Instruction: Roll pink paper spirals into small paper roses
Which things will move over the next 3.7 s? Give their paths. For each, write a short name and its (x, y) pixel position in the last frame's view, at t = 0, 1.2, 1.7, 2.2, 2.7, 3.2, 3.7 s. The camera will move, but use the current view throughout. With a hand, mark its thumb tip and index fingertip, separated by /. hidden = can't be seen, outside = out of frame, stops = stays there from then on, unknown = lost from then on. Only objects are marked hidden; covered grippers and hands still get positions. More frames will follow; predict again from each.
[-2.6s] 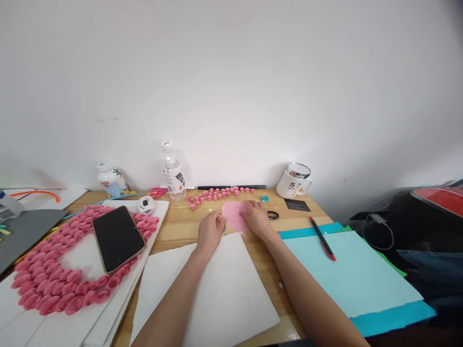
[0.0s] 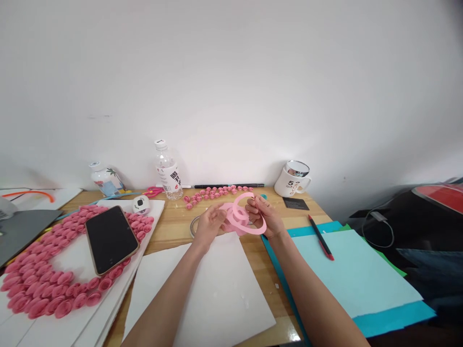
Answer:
pink paper spiral: (245, 214) (216, 210) (210, 207) (211, 206) (216, 209) (218, 213) (227, 202)
pink paper spiral: hidden hidden (231, 225) (242, 201) (241, 219) stops
left hand: (229, 212)/(226, 206) (213, 204)/(211, 205) (207, 206)/(207, 204) (207, 203)/(206, 201) (210, 201)/(211, 203) (213, 203)/(216, 201) (218, 207)/(216, 202)
right hand: (256, 200)/(253, 201) (237, 209)/(233, 211) (235, 221)/(230, 213) (253, 198)/(251, 193) (248, 204)/(248, 201) (230, 218)/(222, 206) (240, 203)/(236, 202)

